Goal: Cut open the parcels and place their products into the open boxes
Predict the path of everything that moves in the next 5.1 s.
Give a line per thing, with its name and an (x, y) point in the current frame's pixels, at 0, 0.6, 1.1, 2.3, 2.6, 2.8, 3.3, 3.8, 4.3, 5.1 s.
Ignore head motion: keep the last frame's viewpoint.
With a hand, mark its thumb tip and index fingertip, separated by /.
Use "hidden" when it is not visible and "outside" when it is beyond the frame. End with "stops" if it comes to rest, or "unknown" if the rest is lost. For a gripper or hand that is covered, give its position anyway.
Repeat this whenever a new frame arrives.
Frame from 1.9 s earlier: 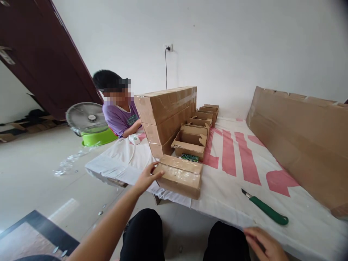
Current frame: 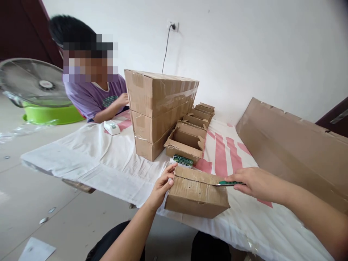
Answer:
green utility knife: (231, 183) (243, 188) (258, 192) (249, 195) (262, 195) (250, 211) (256, 221) stops
left hand: (173, 180)/(176, 182) (175, 183)/(179, 183) (175, 183)/(179, 183) (176, 188)/(179, 181) (176, 188)/(181, 181) (176, 187)/(181, 181) (176, 187)/(181, 180) (176, 188)/(181, 180) (176, 188)/(181, 181) (176, 188)/(182, 175)
right hand: (234, 186)/(223, 184) (248, 192)/(236, 187) (261, 194)/(247, 189) (254, 200)/(244, 194) (263, 199)/(255, 189) (255, 217)/(248, 207) (243, 201)/(238, 198) (232, 194)/(227, 197) (247, 198)/(245, 201) (244, 201)/(240, 202)

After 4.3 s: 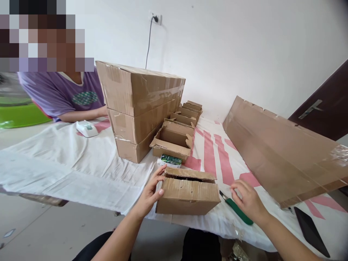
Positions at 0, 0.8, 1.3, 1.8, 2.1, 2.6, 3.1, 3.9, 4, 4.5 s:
small taped cardboard box: (188, 191) (188, 192) (182, 192) (179, 194) (179, 194) (181, 193) (186, 192) (189, 192) stops
right hand: (233, 190)/(230, 193) (229, 193)/(226, 195) (191, 182)/(188, 181) (191, 185)/(190, 194) (192, 185)/(190, 192) (196, 190)/(199, 192) (204, 184)/(201, 183) (216, 187)/(212, 185) stops

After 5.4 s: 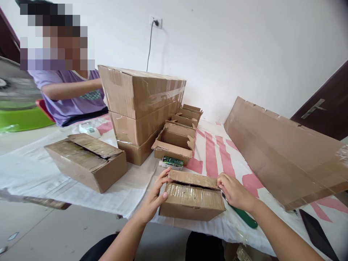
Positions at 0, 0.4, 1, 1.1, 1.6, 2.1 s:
small taped cardboard box: (192, 195) (194, 203) (196, 200) (196, 200) (194, 202) (195, 204)
green utility knife: (243, 215) (243, 215) (236, 208) (235, 208) hidden hidden
left hand: (167, 192)/(173, 182) (167, 193)/(175, 183) (168, 193)/(174, 182) (169, 197)/(175, 187) (178, 212)/(176, 184) (172, 224)/(170, 173)
right hand: (222, 184)/(220, 189) (233, 191)/(233, 197) (240, 223)/(238, 224) (241, 221)/(239, 220) (214, 201)/(210, 205) (197, 198)/(194, 203)

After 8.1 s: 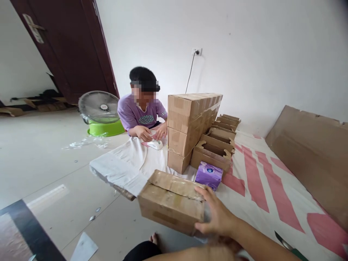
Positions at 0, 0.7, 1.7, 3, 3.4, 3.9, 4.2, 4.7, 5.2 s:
green utility knife: (291, 249) (295, 251) hidden hidden (296, 236) stops
cardboard parcel with glossy tape: (173, 202) (237, 224) (230, 223) (237, 222) stops
left hand: outside/(244, 247) (213, 199)/(214, 195) (210, 201)/(216, 186) (212, 203)/(210, 196) (212, 202)/(212, 192) (217, 208)/(221, 196) (216, 209)/(221, 189) stops
right hand: (198, 229)/(195, 188) (290, 252)/(282, 234) (241, 212)/(222, 198) unknown

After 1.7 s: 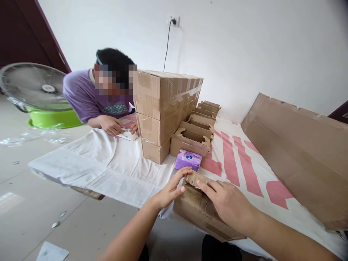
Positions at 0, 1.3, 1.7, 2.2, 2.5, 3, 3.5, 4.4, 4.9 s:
cardboard parcel with glossy tape: (204, 205) (211, 203) stops
left hand: (185, 188)/(193, 172) (188, 190)/(187, 183) (188, 189)/(189, 179) (192, 193)/(197, 181) (192, 194)/(197, 175) (193, 193)/(197, 174) (193, 193)/(197, 175) (194, 196)/(197, 183) (193, 196)/(194, 187)

